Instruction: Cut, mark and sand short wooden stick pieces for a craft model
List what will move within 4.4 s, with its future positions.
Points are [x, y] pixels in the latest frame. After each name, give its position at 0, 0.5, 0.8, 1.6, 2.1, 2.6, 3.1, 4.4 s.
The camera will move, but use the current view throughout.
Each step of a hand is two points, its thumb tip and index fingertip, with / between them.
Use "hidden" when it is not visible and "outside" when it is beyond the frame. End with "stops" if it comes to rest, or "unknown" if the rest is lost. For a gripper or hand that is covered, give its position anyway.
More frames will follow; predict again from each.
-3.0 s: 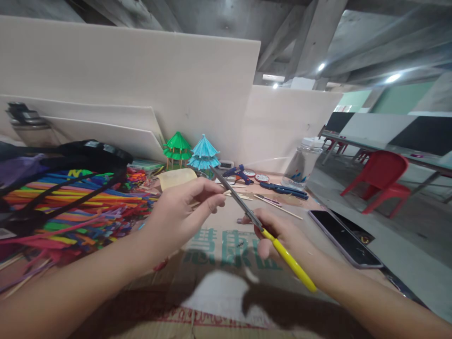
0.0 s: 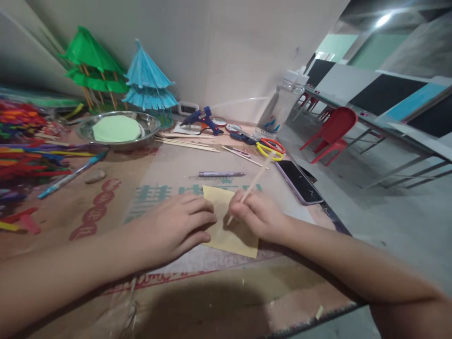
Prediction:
thin wooden stick: [249, 190] [272, 196] [271, 221] [246, 161] [221, 170] [215, 173] [225, 167] [216, 181]
yellow sandpaper sheet: [227, 224] [227, 223] [225, 220] [226, 226] [219, 238] [219, 238] [219, 238] [227, 232]
left hand: [211, 232]/[214, 227] [210, 234]/[212, 228] [211, 232]/[214, 227] [207, 207]/[210, 211] [206, 205]/[211, 212] [205, 203]/[209, 212] [204, 203]/[209, 217] [201, 227]/[209, 198]
right hand: [228, 208]/[232, 223] [237, 213]/[234, 224] [238, 215]/[236, 225] [243, 135]/[240, 166] [219, 156]/[215, 171] [211, 159]/[211, 180] [220, 153]/[219, 178] [205, 201]/[205, 210]

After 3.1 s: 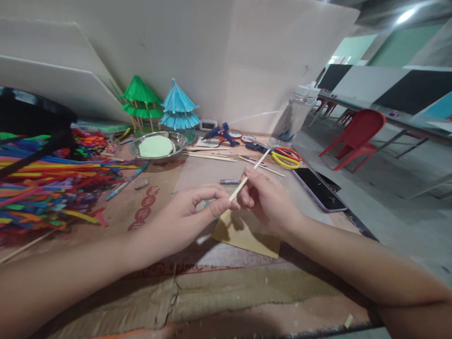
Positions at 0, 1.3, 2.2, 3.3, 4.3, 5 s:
thin wooden stick: [249, 175] [238, 187] [238, 186] [240, 173] [254, 174] [331, 139]
yellow sandpaper sheet: [247, 232] [249, 234] [249, 235] [249, 231] [247, 232] [255, 224]
left hand: [234, 203]/[236, 216] [226, 229]/[231, 204] [225, 230]/[230, 205] [225, 231]/[230, 203] [234, 201]/[235, 209] [219, 218]/[234, 214]
right hand: [244, 164]/[243, 185] [229, 205]/[229, 213] [228, 206]/[226, 213] [231, 189]/[233, 196] [250, 164]/[248, 186] [278, 137]/[275, 141]

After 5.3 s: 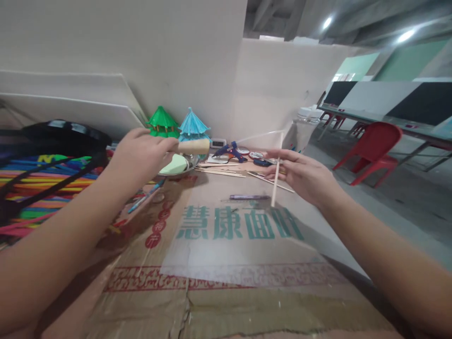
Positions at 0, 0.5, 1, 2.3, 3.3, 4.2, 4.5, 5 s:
thin wooden stick: [277, 172] [239, 202] [242, 207] [240, 204] [237, 212] stops
yellow sandpaper sheet: [187, 147] [177, 158] [169, 165] stops
purple pen: [249, 197] [249, 197] [245, 193] [258, 201] [250, 212] stops
left hand: [172, 152]/[176, 150] [195, 177]/[190, 176] [223, 233]/[226, 236] [213, 245]/[228, 237] [219, 244]/[232, 228] [219, 242]/[229, 231] [218, 240]/[229, 231] [217, 242]/[227, 235]
right hand: [278, 165]/[271, 154] [245, 200]/[244, 204] [248, 195]/[245, 194] [254, 204]/[242, 201] [244, 212]/[234, 214] stops

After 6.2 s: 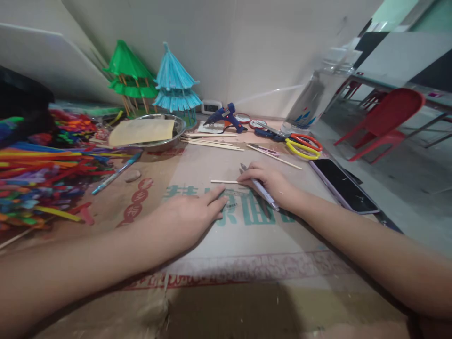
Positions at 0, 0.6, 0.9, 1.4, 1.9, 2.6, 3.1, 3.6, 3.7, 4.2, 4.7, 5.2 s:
left hand: [215, 212]/[222, 200] [204, 206]/[216, 198] [201, 207]/[223, 197] [202, 204]/[216, 197] [210, 175]/[209, 178] [208, 205]/[226, 197] [207, 209]/[225, 195] [207, 210]/[225, 197] stops
right hand: [241, 181]/[238, 186] [241, 179]/[235, 182] [238, 180]/[235, 183] [238, 182]/[229, 185] stops

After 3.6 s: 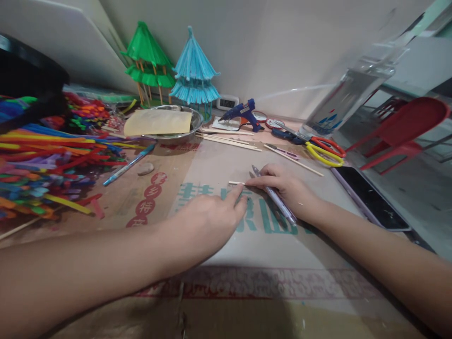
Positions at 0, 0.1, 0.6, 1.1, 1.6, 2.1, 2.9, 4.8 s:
purple pen: [274, 195] [274, 195] [274, 195] [274, 196] [273, 196] [274, 196] [273, 196] [312, 177]
left hand: [223, 212]/[241, 200] [223, 212]/[241, 200] [224, 211]/[241, 200] [223, 212]/[239, 202] [224, 212]/[240, 202] [223, 211]/[239, 201] [221, 212]/[238, 205] [210, 211]/[239, 202]
right hand: [256, 186]/[243, 187] [256, 186]/[243, 186] [256, 186]/[243, 186] [255, 186]/[243, 187] [254, 186]/[243, 186] [257, 186]/[244, 185] [256, 186]/[243, 186] [271, 174]/[284, 183]

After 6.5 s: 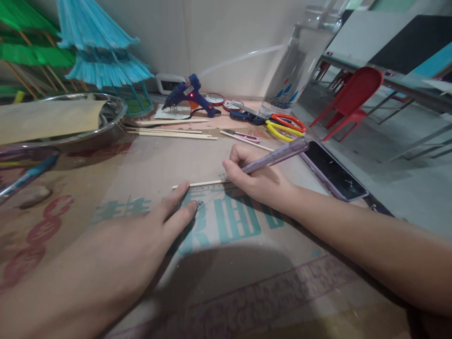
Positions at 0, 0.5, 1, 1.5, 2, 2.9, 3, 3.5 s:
thin wooden stick: [248, 141] [248, 141] [248, 141] [248, 141] [248, 141] [243, 136] [241, 123] hidden
purple pen: [268, 160] [267, 159] [265, 161] [266, 188] [211, 146] [266, 153] [279, 142] [303, 161]
right hand: [222, 162]/[237, 173] [223, 162]/[237, 172] [222, 164]/[238, 175] [239, 182]/[239, 181] [204, 127]/[203, 130] [256, 143]/[256, 146] [251, 139]/[251, 142] [226, 162]/[234, 168]

